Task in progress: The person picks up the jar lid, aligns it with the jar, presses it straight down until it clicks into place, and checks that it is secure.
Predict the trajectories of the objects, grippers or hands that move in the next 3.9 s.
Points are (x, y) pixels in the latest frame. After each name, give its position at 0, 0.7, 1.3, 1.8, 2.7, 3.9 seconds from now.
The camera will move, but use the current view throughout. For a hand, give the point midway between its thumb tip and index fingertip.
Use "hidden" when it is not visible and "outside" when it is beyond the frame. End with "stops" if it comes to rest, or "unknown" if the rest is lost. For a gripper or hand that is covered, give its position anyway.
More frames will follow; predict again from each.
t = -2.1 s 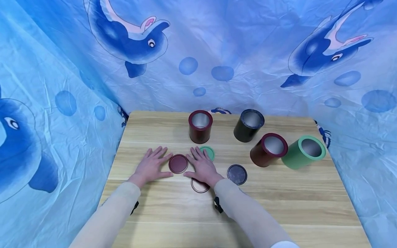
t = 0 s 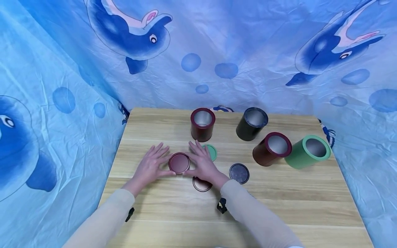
dark red jar lid: (179, 163) (192, 156) (201, 143) (203, 132) (203, 124) (204, 116)
left hand: (169, 165) (182, 158) (190, 143) (193, 133) unknown
right hand: (179, 165) (193, 157) (202, 144) (203, 133) (204, 125) unknown

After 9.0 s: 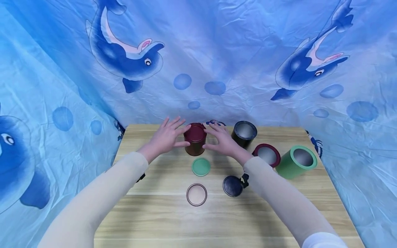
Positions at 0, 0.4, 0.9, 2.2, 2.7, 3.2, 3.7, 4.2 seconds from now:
left hand: (186, 135) (183, 146) (182, 162) (187, 170) (188, 171) (188, 173) (189, 174) (189, 176)
right hand: (200, 138) (204, 149) (206, 158) (205, 167) (203, 170) (202, 171) (200, 173) (199, 174)

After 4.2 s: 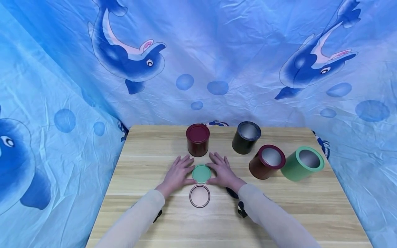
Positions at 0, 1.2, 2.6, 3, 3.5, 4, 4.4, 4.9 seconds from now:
green jar lid: (201, 174) (200, 173) (210, 158) (221, 154) (239, 152) (259, 152) (276, 155) (290, 158)
left hand: (193, 176) (191, 176) (198, 158) (210, 154) (227, 152) (247, 151) (264, 154) (278, 156)
right hand: (202, 175) (201, 174) (213, 159) (224, 155) (242, 154) (262, 154) (279, 157) (294, 162)

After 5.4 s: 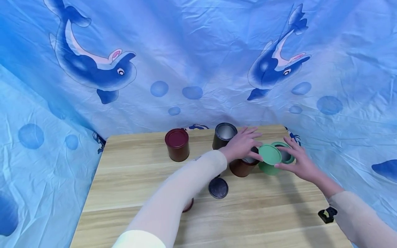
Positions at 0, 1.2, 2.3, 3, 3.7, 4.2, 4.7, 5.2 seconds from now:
green jar lid: (270, 154) (280, 155) (282, 154) stops
left hand: (261, 154) (272, 154) stops
right hand: (275, 158) (286, 159) (288, 157) (288, 157) (288, 158) (287, 157) stops

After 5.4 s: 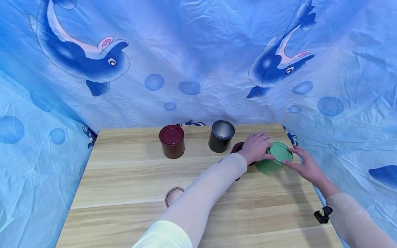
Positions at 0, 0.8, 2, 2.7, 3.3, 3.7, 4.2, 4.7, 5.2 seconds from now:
left hand: (273, 153) (273, 152) (273, 155) (272, 155) (269, 150) (259, 144) (229, 141) (201, 146) (184, 161)
right hand: (284, 156) (285, 157) (283, 157) (283, 158) (283, 151) (269, 148) (243, 151) (219, 152) (205, 159)

